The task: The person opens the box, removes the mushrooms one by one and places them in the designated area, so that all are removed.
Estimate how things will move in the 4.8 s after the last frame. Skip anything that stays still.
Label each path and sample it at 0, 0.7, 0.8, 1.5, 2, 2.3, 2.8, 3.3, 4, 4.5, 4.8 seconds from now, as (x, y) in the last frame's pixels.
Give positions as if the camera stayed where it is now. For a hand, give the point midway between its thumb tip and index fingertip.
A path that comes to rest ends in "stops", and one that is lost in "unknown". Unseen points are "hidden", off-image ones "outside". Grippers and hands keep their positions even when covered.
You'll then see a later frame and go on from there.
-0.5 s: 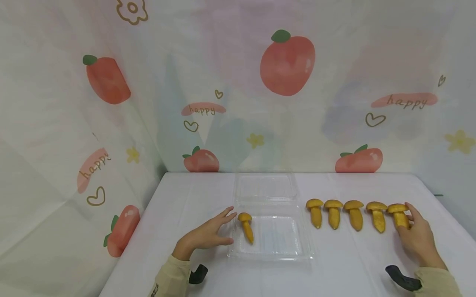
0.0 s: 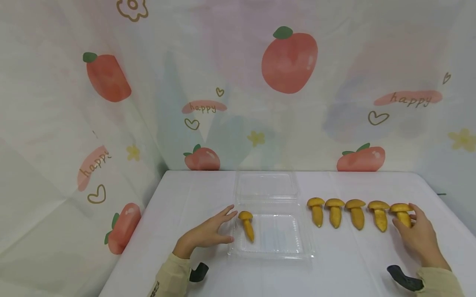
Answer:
right hand: (412, 210) (413, 202) (412, 201) (379, 194) (346, 196) (320, 204) (296, 216) (272, 224) (255, 223) stops

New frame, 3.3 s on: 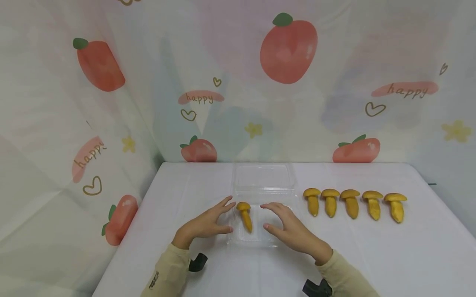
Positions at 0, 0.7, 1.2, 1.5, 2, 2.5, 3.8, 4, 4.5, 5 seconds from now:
yellow mushroom: (245, 216) (245, 216) (245, 215) (245, 215) (250, 212) (257, 209) (287, 203) (295, 201) (312, 197) (329, 190)
right hand: (270, 215) (253, 215) (250, 214) (250, 214) (256, 209) (263, 206) (291, 202) (299, 199) (316, 195) (334, 190)

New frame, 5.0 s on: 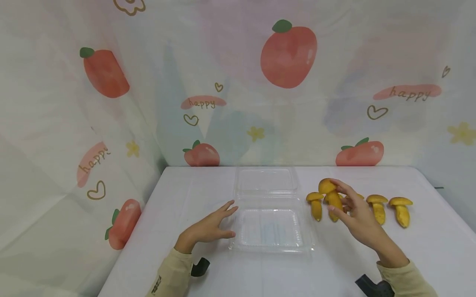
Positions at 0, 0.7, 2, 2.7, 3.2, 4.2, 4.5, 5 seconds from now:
yellow mushroom: (332, 194) (363, 187) (409, 191) (425, 198) (429, 205) (428, 211) stops
right hand: (336, 193) (370, 184) (416, 189) (436, 196) (441, 202) (440, 210) stops

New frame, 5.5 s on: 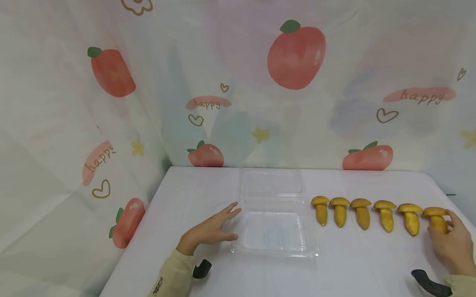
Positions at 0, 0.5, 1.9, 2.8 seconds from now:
right hand: (451, 221) (458, 216) (417, 194) (373, 190)

